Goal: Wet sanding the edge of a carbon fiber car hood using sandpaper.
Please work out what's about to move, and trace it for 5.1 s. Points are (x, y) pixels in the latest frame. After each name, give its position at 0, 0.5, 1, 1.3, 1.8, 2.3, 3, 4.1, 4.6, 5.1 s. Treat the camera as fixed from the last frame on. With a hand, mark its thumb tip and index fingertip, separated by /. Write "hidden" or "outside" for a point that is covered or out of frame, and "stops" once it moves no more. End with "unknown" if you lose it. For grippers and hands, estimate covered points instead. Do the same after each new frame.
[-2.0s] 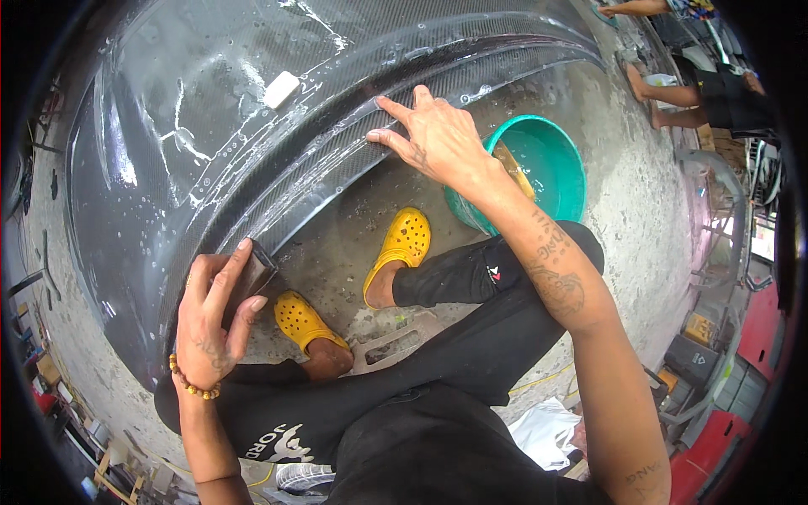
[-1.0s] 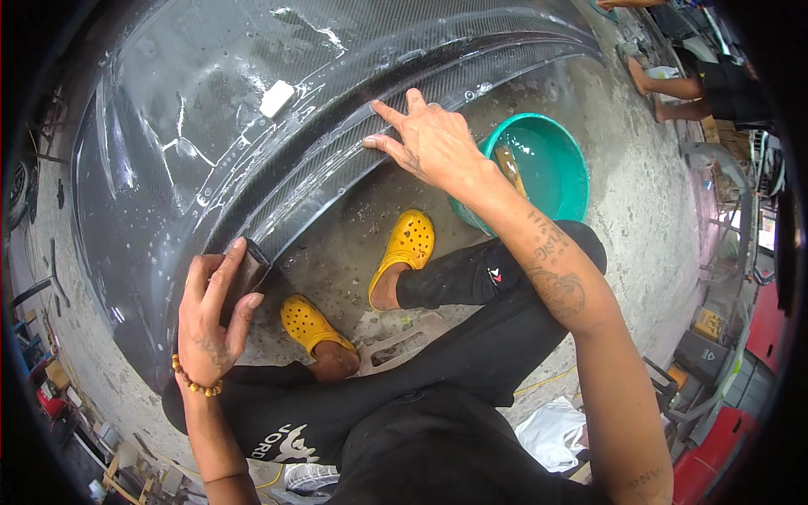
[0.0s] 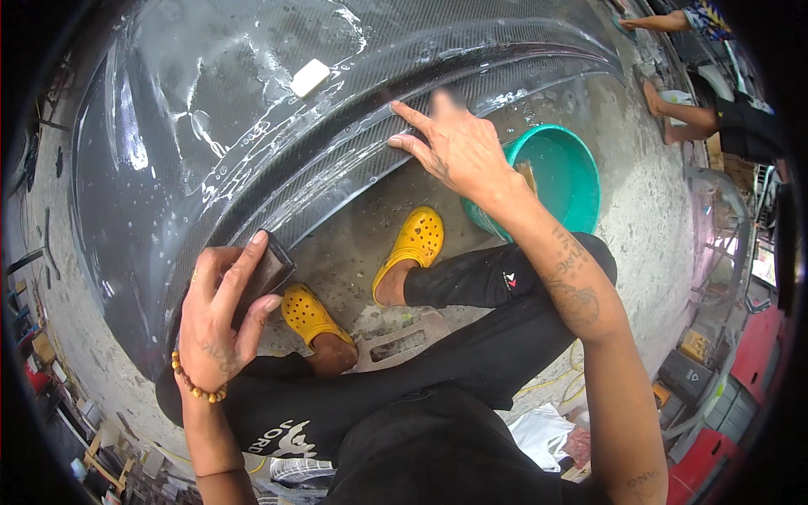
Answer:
dark sanding block wrapped in sandpaper: (265, 273) (261, 270) (258, 265) (260, 262) (257, 253) (258, 244) (252, 253) (246, 250) stops
left hand: (274, 298)/(261, 234) (269, 294)/(258, 231) (264, 287)/(255, 227) (265, 285)/(257, 226) (264, 275)/(257, 217) (265, 264)/(259, 210) (262, 271)/(252, 215) (256, 266)/(248, 211) stops
right hand: (396, 141)/(398, 103) (394, 140)/(404, 100) (390, 143)/(393, 105) (391, 136)/(393, 103) (389, 140)/(388, 105) (378, 145)/(374, 110) (360, 164)/(352, 128) (353, 166)/(351, 121) (350, 166)/(353, 119) (350, 165)/(358, 117)

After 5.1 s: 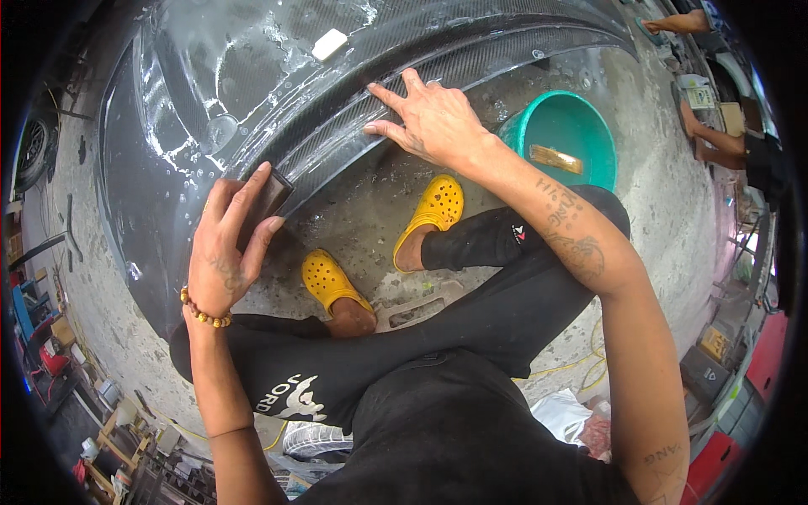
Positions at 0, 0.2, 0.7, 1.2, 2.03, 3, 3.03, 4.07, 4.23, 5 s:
dark sanding block wrapped in sandpaper: (266, 202) (265, 201) (263, 200) (260, 200) (252, 200) (250, 201) (249, 202) (283, 240) (274, 255) (236, 265)
left hand: (272, 220)/(267, 166) (270, 219)/(265, 165) (270, 219)/(265, 167) (268, 215)/(263, 164) (259, 217)/(253, 164) (255, 218)/(248, 168) (255, 218)/(249, 168) (290, 260)/(283, 199) (283, 279)/(270, 218) (248, 279)/(226, 231)
right hand: (370, 128)/(377, 85) (368, 129)/(373, 85) (378, 114)/(388, 74) (379, 105)/(406, 62) (371, 99)/(405, 46) (366, 96)/(398, 48) (365, 96)/(397, 49) (414, 83)/(431, 44) (400, 85)/(401, 39) (375, 76)/(369, 46)

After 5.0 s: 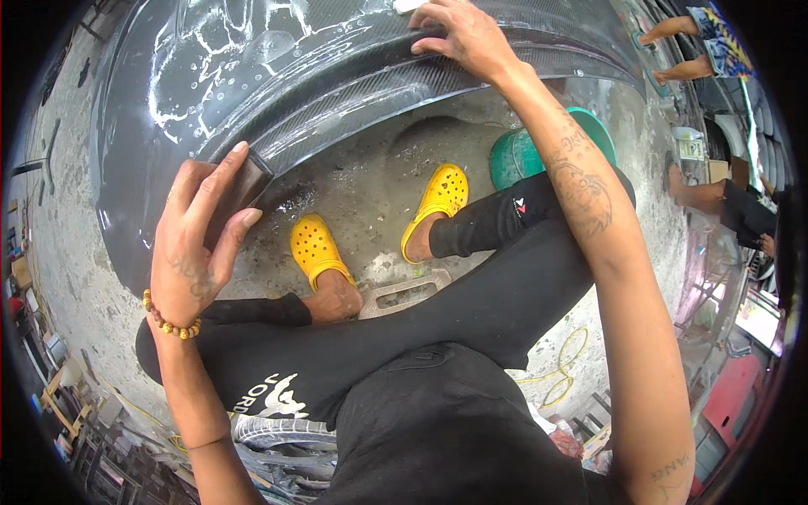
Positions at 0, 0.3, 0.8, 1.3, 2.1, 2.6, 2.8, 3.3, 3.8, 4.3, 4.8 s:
dark sanding block wrapped in sandpaper: (240, 189) (242, 184) (247, 178) (275, 171) (305, 178) (304, 199) (301, 201) (286, 203) (256, 206) (243, 210) (246, 207)
carbon fiber car hood: (322, 28) (322, 28) (322, 28) (322, 28) outside outside outside outside outside outside outside
left hand: (247, 212)/(243, 145) (244, 208)/(243, 141) (250, 205)/(251, 135) (271, 194)/(284, 128) (305, 203)/(317, 138) (309, 221)/(322, 165) (306, 222)/(316, 169) (293, 225)/(296, 173) (268, 224)/(265, 182) (255, 229)/(254, 186) (261, 225)/(258, 183)
right hand: (419, 49)/(423, 21) (448, 42)/(456, 8) (472, 32)/(486, 2) (520, 29)/(522, 56) (479, 24)/(467, 34) (494, 9)/(486, 20) outside/(489, 8) outside/(496, 11) outside/(490, 9) outside/(469, 3) outside/(478, 10)

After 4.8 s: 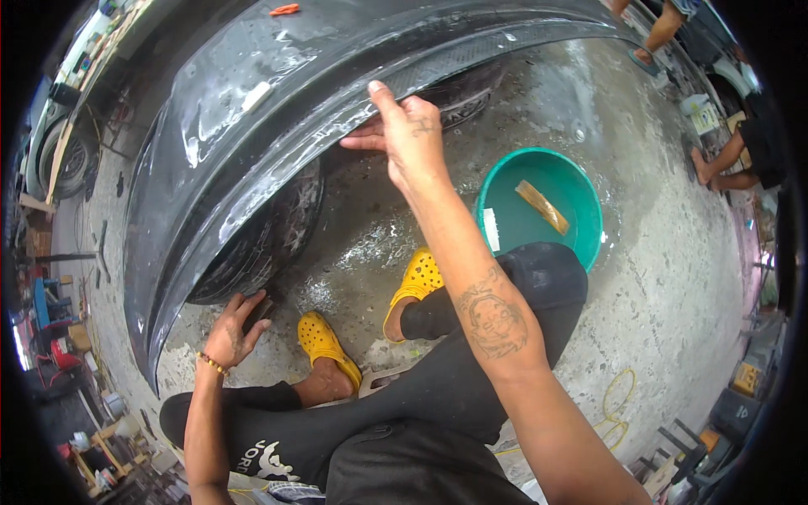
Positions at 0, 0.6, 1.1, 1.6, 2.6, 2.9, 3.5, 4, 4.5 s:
dark sanding block wrapped in sandpaper: (254, 312) (260, 314) (264, 315) (266, 322) (282, 328) (281, 324) (269, 321) (186, 285) (181, 322)
carbon fiber car hood: (259, 66) (245, 95) (258, 110) (260, 103) (284, 112) (285, 108) (286, 108) (277, 115) (264, 116)
left hand: (267, 325)/(261, 292) (281, 320)/(274, 288) (299, 312)/(291, 279) (310, 303)/(303, 271) (323, 316)/(317, 281) (317, 321)/(313, 285) (324, 295)/(323, 259) (240, 234)/(228, 212) (166, 314)/(172, 328)
right hand: (372, 81)/(371, 103) (403, 81)/(406, 96) (428, 69)/(432, 80) (446, 60)/(443, 66) (444, 98)/(444, 110) (435, 113)/(432, 128) (427, 123)/(429, 137) (391, 122)/(384, 132) (372, 129)/(370, 126)

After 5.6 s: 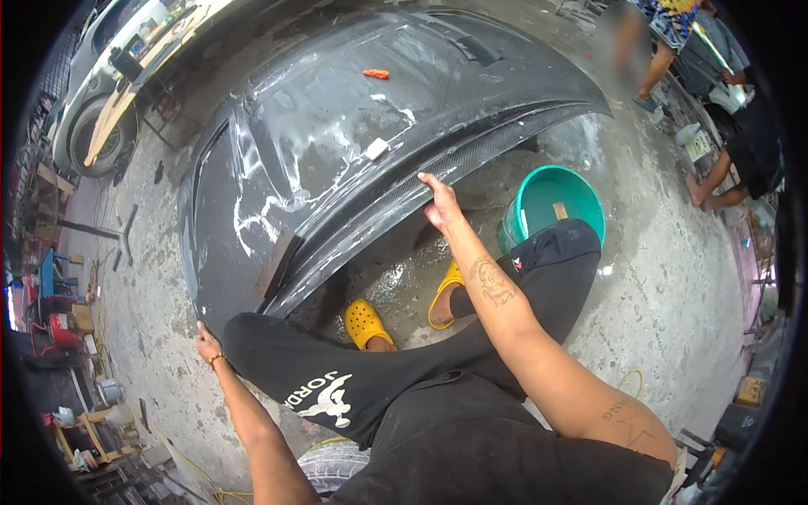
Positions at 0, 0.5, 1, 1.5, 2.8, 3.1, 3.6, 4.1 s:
dark sanding block wrapped in sandpaper: (278, 264) (278, 264) (284, 253) (419, 202) (440, 187) (506, 129) (491, 150) (428, 202)
left hand: (201, 318)/(207, 338) (260, 254)/(241, 220) (286, 262)/(277, 226) (420, 220)/(423, 186) (405, 235)/(428, 206) (501, 148)/(517, 129) (486, 167)/(501, 145) (408, 241)/(425, 207)
right hand: (420, 174)/(417, 172) (461, 195)/(471, 188) (566, 228)/(558, 232) (578, 187)/(569, 198) (589, 221)/(594, 218) (582, 216)/(588, 212) (587, 210)/(595, 202) (596, 215)/(602, 210)

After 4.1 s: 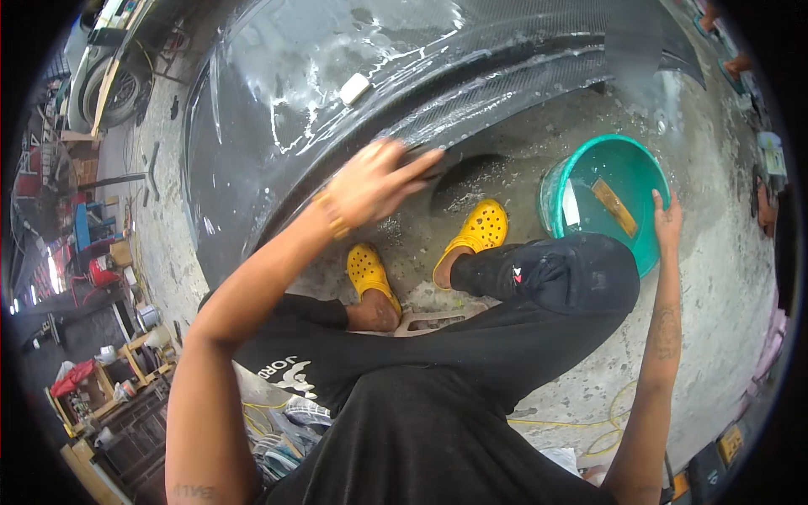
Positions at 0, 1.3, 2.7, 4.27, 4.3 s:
dark sanding block wrapped in sandpaper: (414, 165) (411, 169) (538, 97) (582, 55) (575, 66)
left hand: (412, 191)/(434, 154) (429, 173)/(414, 138) (537, 112)/(561, 86) (577, 75)/(594, 56) (577, 77)/(593, 57)
right hand: (656, 189)/(665, 184) (693, 210)/(696, 205) (651, 230)/(656, 225) (648, 218)/(655, 212) (648, 217)/(655, 211)

